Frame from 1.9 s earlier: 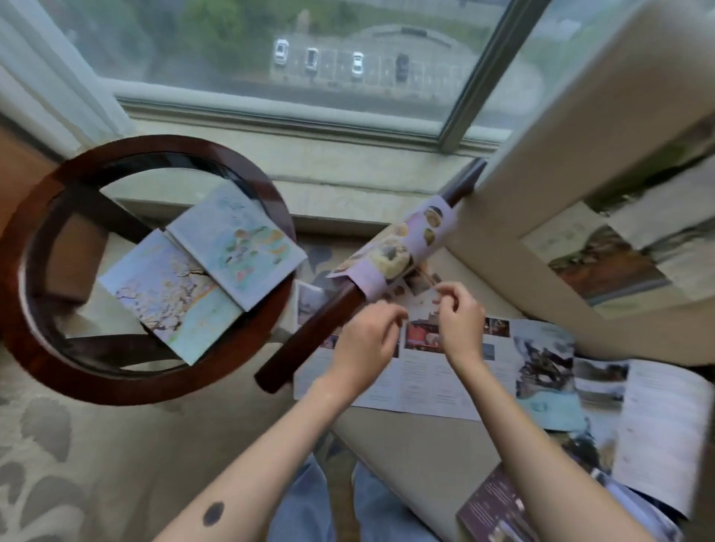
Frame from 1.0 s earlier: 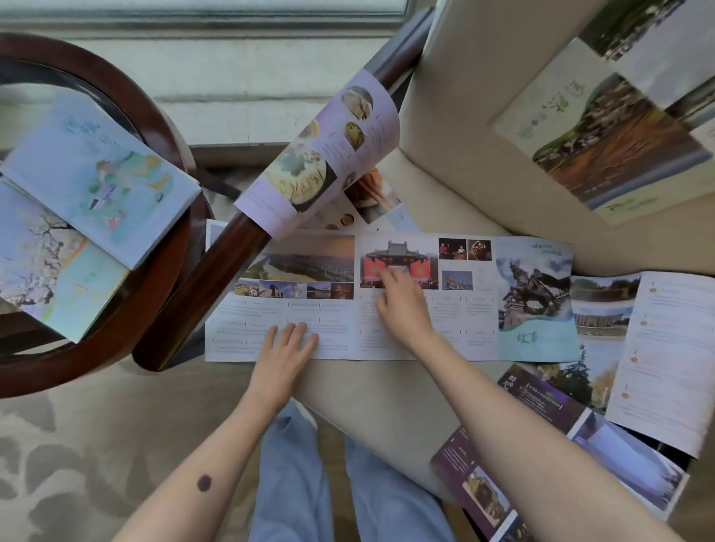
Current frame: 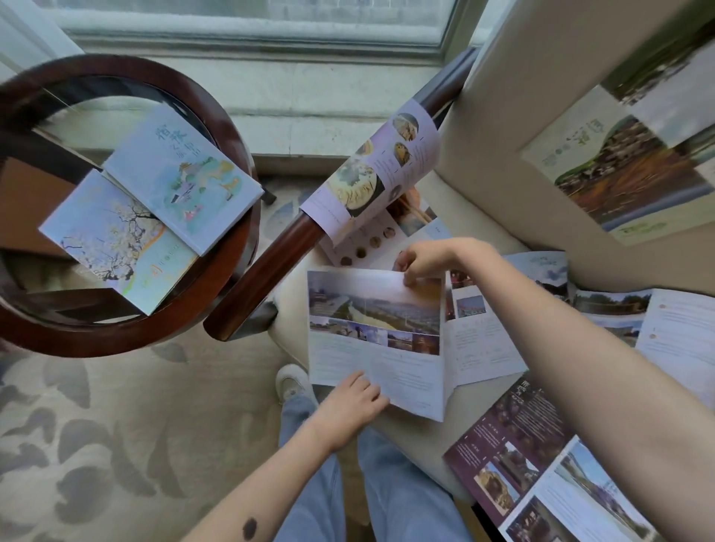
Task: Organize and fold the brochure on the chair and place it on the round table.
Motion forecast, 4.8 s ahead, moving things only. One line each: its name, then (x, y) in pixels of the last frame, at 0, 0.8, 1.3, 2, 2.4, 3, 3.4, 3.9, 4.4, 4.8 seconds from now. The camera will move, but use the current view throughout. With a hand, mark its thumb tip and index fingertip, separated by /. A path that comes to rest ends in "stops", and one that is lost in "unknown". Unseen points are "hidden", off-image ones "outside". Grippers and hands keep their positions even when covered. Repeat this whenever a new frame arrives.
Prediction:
brochure with horse statue cover: (419, 330) (485, 235) (473, 199) (406, 102) (409, 147) (454, 194) (432, 197) (418, 214) (422, 203) (470, 183)
left hand: (353, 424)/(374, 413) (384, 236)/(406, 257) (380, 207)/(404, 207) (304, 88)/(235, 20) (309, 111)/(315, 95) (399, 179)/(391, 138) (347, 149)/(358, 169) (371, 215)/(372, 189) (397, 233)/(401, 218) (406, 214)/(413, 207)
right hand: (406, 281)/(396, 281) (537, 116)/(545, 118) (589, 110)/(598, 120) (493, 159)/(487, 147) (482, 90)/(503, 44) (469, 85)/(486, 60) (468, 165)/(472, 128) (465, 131)/(462, 117) (487, 114)/(483, 111) (530, 183)/(524, 145)

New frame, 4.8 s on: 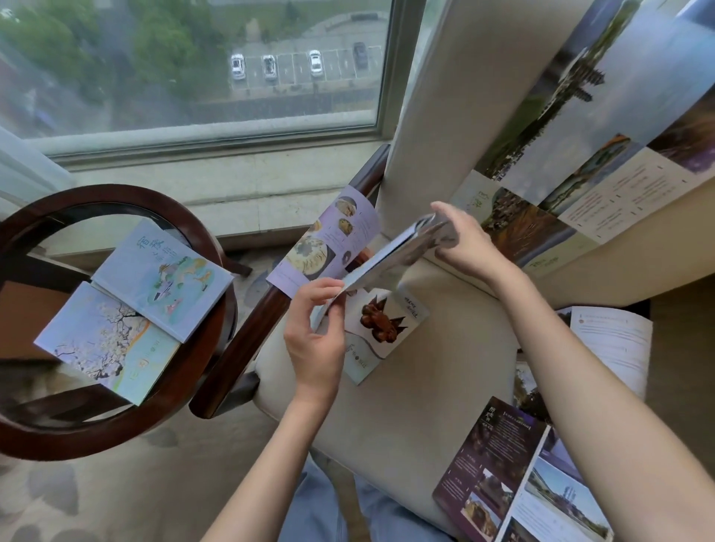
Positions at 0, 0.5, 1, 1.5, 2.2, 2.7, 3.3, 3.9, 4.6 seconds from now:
brochure with horse statue cover: (385, 259) (363, 275) (360, 265) (370, 293) (358, 297) (292, 308) (118, 339) (98, 346) (104, 345)
left hand: (334, 295)/(336, 292) (353, 319)/(352, 307) (366, 300)/(356, 290) (345, 290)/(348, 285) (325, 309)/(331, 313) (238, 291)/(254, 305) (54, 361)/(82, 356) (58, 369)/(57, 375) (72, 362)/(73, 366)
right hand: (438, 247)/(429, 219) (395, 241)/(401, 250) (368, 232)/(368, 245) (353, 256)/(357, 255) (337, 246)/(342, 246) (320, 230)/(325, 236) (170, 324)/(172, 326) (130, 317)/(139, 315) (138, 311)/(139, 313)

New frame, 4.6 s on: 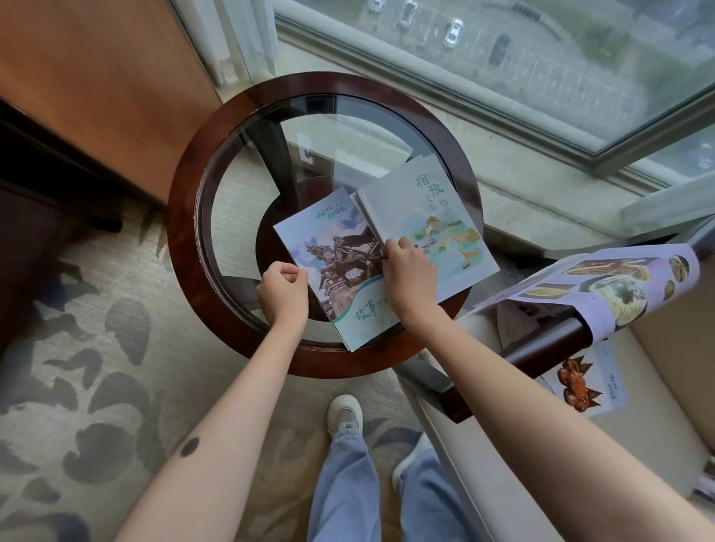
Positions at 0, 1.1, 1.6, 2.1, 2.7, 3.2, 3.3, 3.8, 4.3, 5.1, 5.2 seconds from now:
food brochure with crab cover: (587, 307) (587, 307) (587, 307) (587, 307) (566, 325) (560, 332) (568, 336) (668, 406) outside (632, 380) (631, 390)
left hand: (302, 268)/(300, 272) (362, 254)/(374, 269) (313, 210)/(323, 208) (511, 265)/(521, 261) (606, 328)/(600, 273) (603, 334)/(603, 279) (603, 334)/(601, 277) outside outside outside outside
right hand: (396, 255)/(391, 255) (375, 299)/(382, 283) (379, 292)/(382, 283) (571, 253)/(562, 246) (620, 359)/(634, 349) (600, 362)/(608, 362) (615, 367)/(622, 366) outside outside outside outside

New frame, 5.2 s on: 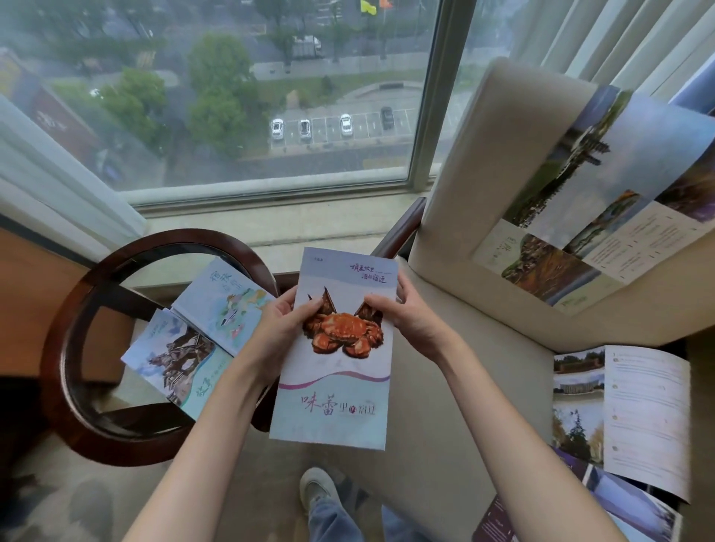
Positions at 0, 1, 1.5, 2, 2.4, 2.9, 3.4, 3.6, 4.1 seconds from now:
food brochure with crab cover: (337, 346) (356, 362) (336, 316) (329, 249) (363, 274) (340, 293) (316, 291) (293, 308) (167, 336)
left hand: (325, 303)/(333, 288) (338, 356)/(316, 309) (315, 327)/(319, 303) (287, 299)/(289, 282) (317, 335)/(324, 310) (308, 307)/(298, 291) (285, 307)/(287, 304) (254, 326)/(259, 317) (100, 394)/(109, 396)
right hand: (364, 303)/(372, 269) (412, 361)/(402, 353) (362, 292)/(359, 272) (380, 219)/(405, 191) (391, 229)/(387, 205) (380, 271)/(355, 265) (311, 275)/(308, 259) (285, 252)/(279, 252) (154, 274)/(165, 259)

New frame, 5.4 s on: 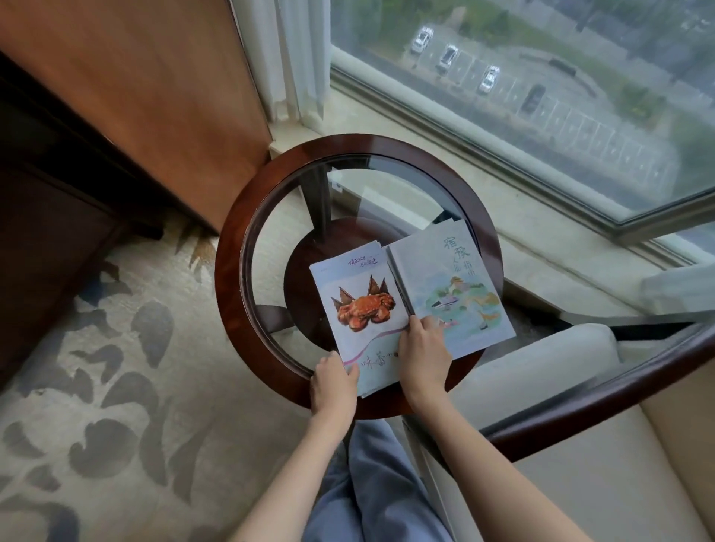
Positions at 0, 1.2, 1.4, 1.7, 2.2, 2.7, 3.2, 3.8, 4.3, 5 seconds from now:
food brochure with crab cover: (363, 316) (324, 310) (324, 315) (321, 308) (325, 322) (326, 322) (312, 299) stops
left hand: (351, 355)/(343, 362) (306, 349)/(314, 357) (312, 351)/(308, 355) (343, 339)/(338, 310) (334, 305)/(337, 274) (313, 275)/(304, 241) (413, 317)/(425, 306) outside outside outside
right hand: (412, 333)/(412, 325) (372, 331)/(373, 315) (372, 336)/(373, 314) (370, 335)/(372, 314) (371, 335)/(373, 314) (372, 335)/(373, 315) (442, 317)/(436, 307) outside outside outside

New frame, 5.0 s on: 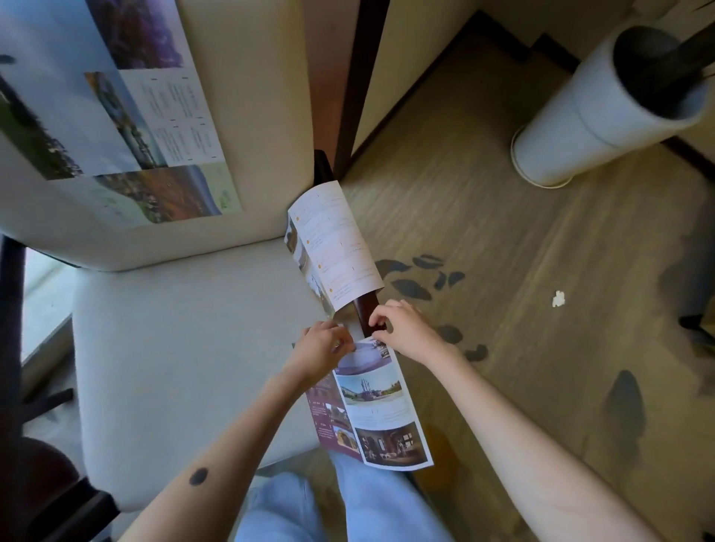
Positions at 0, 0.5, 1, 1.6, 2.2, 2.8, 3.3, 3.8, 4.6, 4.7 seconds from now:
brochure with dark purple panel: (369, 405) (315, 399) (79, 469) outside outside outside outside outside (31, 504) (37, 498)
left hand: (350, 337)/(347, 340) (241, 308)/(247, 296) (72, 449)/(18, 419) outside outside outside outside outside outside outside
right hand: (371, 331)/(368, 326) (257, 310)/(259, 308) (4, 355)/(18, 354) (54, 394)/(45, 393) (131, 372)/(136, 372) outside outside outside (170, 339)/(126, 301) (150, 343)/(123, 316)

